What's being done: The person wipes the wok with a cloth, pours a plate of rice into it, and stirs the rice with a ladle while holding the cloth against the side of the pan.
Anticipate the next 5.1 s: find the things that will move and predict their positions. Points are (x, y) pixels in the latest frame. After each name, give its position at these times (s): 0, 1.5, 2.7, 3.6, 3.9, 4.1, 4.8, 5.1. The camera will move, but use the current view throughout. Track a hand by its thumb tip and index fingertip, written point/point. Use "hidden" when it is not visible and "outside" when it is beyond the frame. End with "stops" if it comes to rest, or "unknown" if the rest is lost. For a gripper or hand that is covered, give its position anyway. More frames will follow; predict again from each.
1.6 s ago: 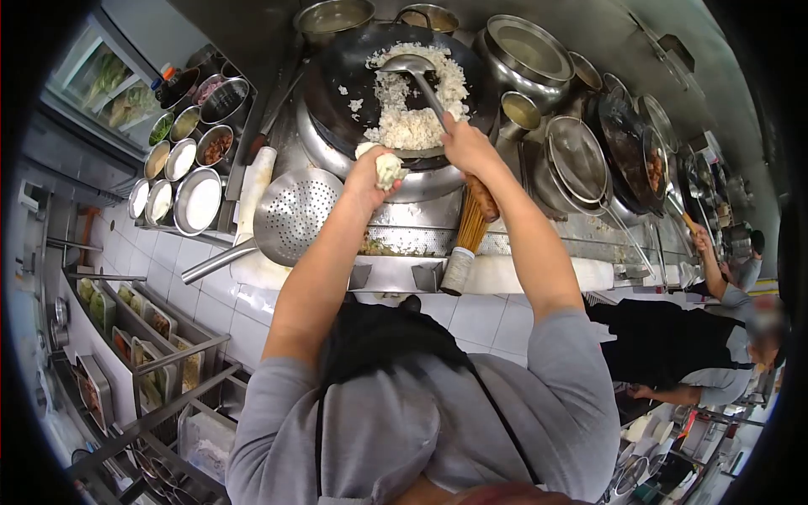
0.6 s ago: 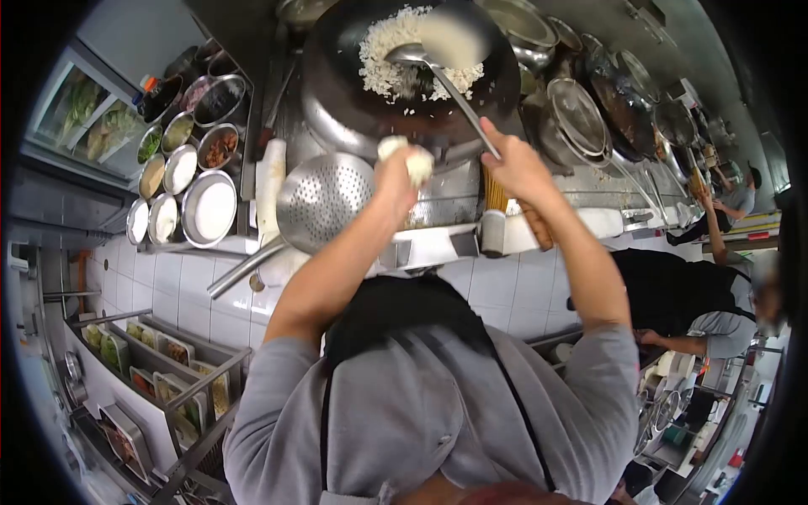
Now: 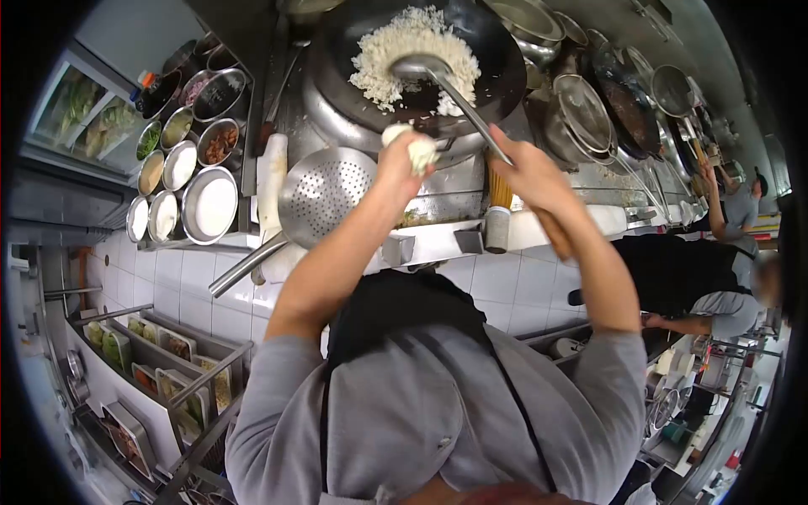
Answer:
steel ladle with wooden handle: (486, 131) (443, 13) (540, 47) (445, 4) (430, 18) (461, 28) (524, 48) (537, 39)
pale yellow cloth: (418, 150) (444, 157) stops
left hand: (416, 135)/(420, 135) (443, 175)/(442, 147) stops
right hand: (502, 163)/(497, 124) outside outside/(587, 7) outside outside outside outside/(567, 21) outside/(589, 5)

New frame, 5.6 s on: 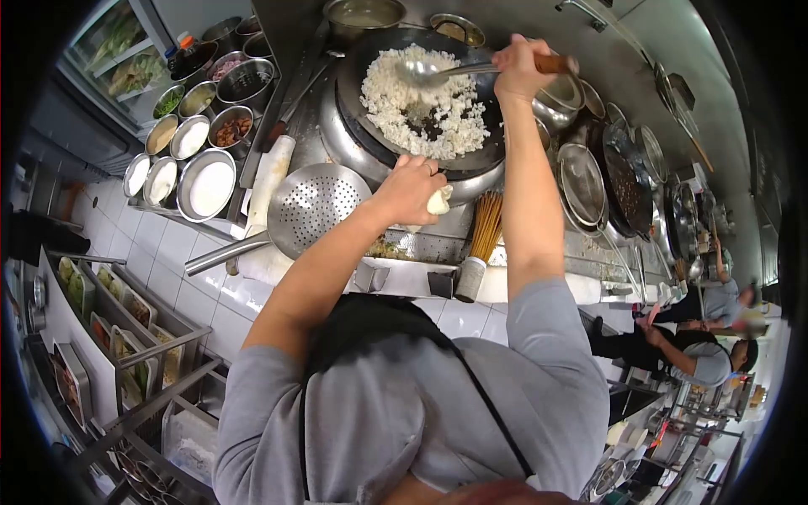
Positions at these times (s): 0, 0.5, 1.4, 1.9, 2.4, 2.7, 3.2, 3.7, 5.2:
black wok: (424, 98) (429, 101) (430, 102) (432, 102) (438, 105) (448, 108) (446, 109) (437, 103) (433, 103)
steel ladle with wooden handle: (482, 68) (491, 68) (504, 116) (522, 73) (471, 73) (517, 102) (498, 88) (562, 106) (487, 97)
right hand: (518, 34)/(522, 53) (513, 1)/(524, 30) (555, 90)/(555, 116) (575, 22)/(584, 42) (491, 41)/(498, 62) (531, 67)/(541, 91) (522, 40)/(530, 59) (610, 51)/(620, 81) (508, 48)/(519, 69)

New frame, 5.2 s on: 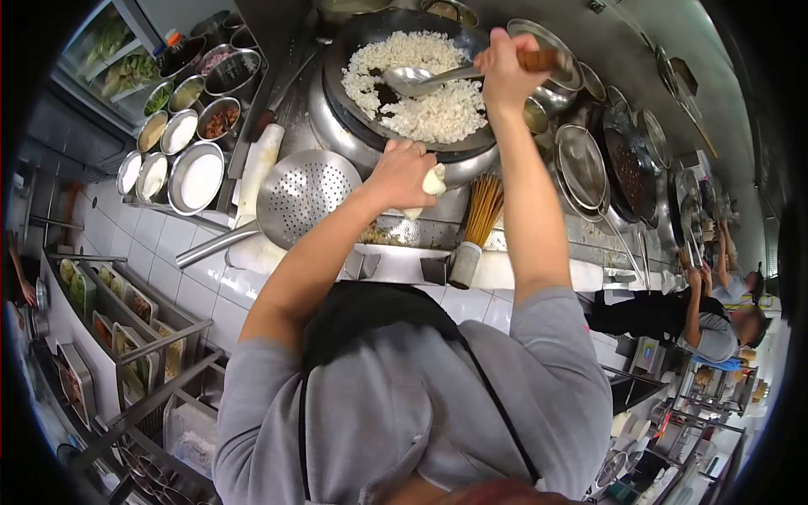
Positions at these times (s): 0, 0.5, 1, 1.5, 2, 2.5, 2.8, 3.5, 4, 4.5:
black wok: (415, 82) (420, 75) (415, 108) (427, 98) (419, 82) (413, 86) (407, 85) (415, 82) (416, 77) (411, 82)
steel ladle with wooden handle: (470, 71) (549, 73) (512, 73) (511, 55) (532, 93) (452, 56) (459, 70) (512, 85) (510, 44) (435, 55)
pale yellow cloth: (433, 181) (402, 157) (413, 170) (410, 204) (405, 153) (438, 181) (433, 165) (430, 173) stops
left hand: (430, 192)/(431, 164) (403, 131)/(410, 145) (409, 158)/(417, 158) (412, 189)/(412, 186) (405, 133)/(407, 136) (445, 188)/(434, 157) (434, 182)/(428, 150) (427, 193)/(432, 167) stops
right hand: (490, 19)/(502, 40) (597, 19)/(606, 40) outside outside (611, 93)/(588, 108) (470, 16)/(482, 36) (480, 26)/(491, 52) (572, 55)/(575, 67) outside/(570, 10) (463, 17)/(475, 39)

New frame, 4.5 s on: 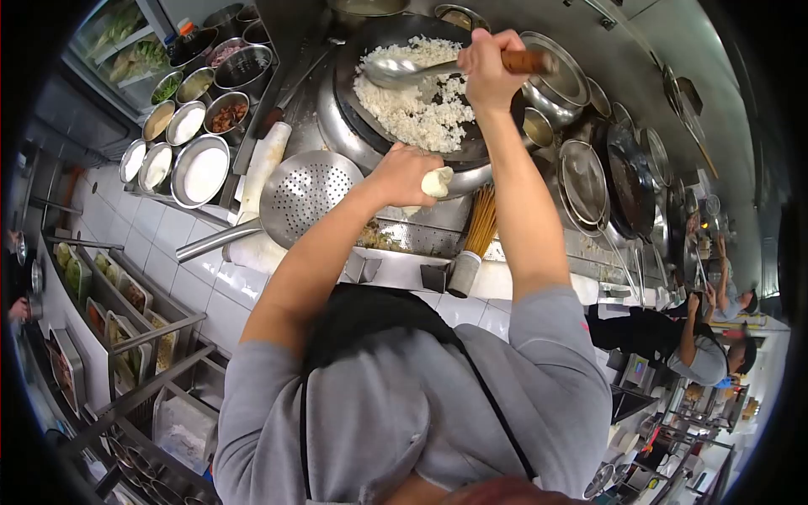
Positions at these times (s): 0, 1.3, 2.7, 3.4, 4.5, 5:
black wok: (425, 91) (428, 89) (440, 88) (425, 116) (432, 91) (433, 90)
steel ladle with wooden handle: (452, 67) (560, 95) (557, 100) (553, 89) (594, 116) (462, 67)
pale yellow cloth: (436, 182) (437, 187) (411, 197) (435, 173) (411, 158) (439, 187)
left hand: (431, 205)/(437, 180) (433, 205)/(434, 178) (431, 208)/(417, 192) (430, 150)/(435, 155) (413, 141)/(415, 144) (444, 201)/(439, 170)
right hand: (483, 30)/(492, 53) (613, 44)/(623, 73) (611, 52)/(612, 83) outside/(642, 7) (683, 138)/(658, 170) (475, 33)/(487, 55)

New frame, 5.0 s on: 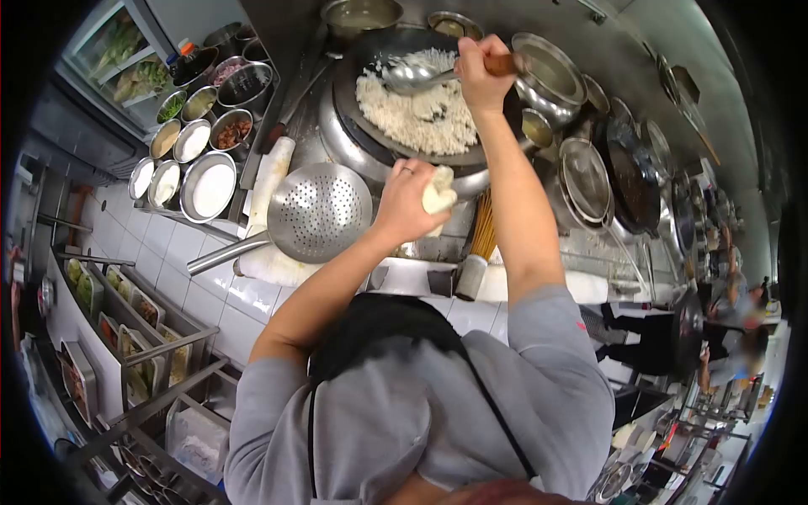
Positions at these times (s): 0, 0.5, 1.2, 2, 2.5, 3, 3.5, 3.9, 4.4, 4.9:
steel ladle with wooden handle: (452, 73) (480, 72) (484, 91) (536, 87) (482, 54) (470, 63) (527, 99) (528, 108) (484, 57) (467, 47)
right hand: (462, 39)/(475, 59) outside/(487, 19) (503, 35)/(518, 58) (609, 42)/(612, 59) (504, 19)/(511, 33) (478, 8)/(495, 28) (569, 39)/(585, 73) (569, 59)/(578, 86) (491, 3)/(507, 17) outside/(493, 13)

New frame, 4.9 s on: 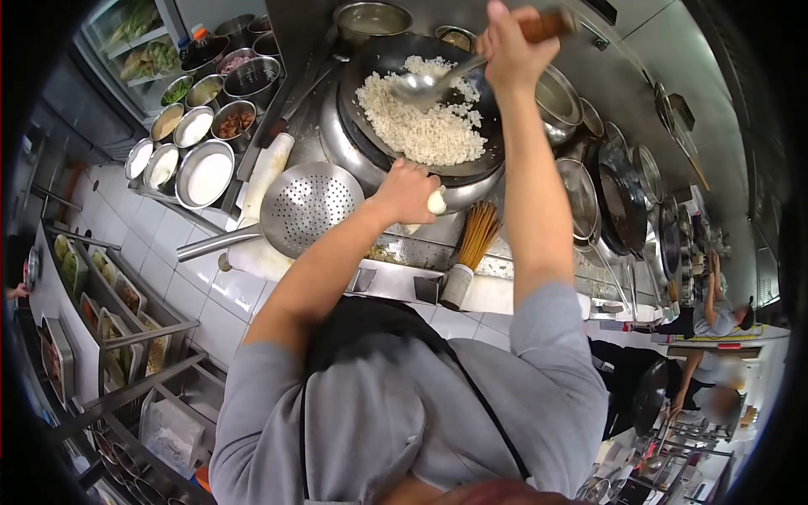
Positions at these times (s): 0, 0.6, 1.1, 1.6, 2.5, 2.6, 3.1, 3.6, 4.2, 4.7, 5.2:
steel ladle with wooden handle: (476, 61) (483, 91) (538, 117) (501, 94) (472, 93) (469, 98) (505, 98) (490, 133) (540, 118) (471, 75) (491, 91)
right hand: (491, 8)/(504, 31) (514, 36)/(520, 55) (586, 65)/(595, 95) (554, 61)/(559, 78) (501, 57)/(513, 85) (490, 61)/(495, 83) (544, 24)/(550, 49) (530, 100)/(534, 129) (595, 75)/(602, 106) (489, 28)/(492, 47) (521, 38)/(536, 67)

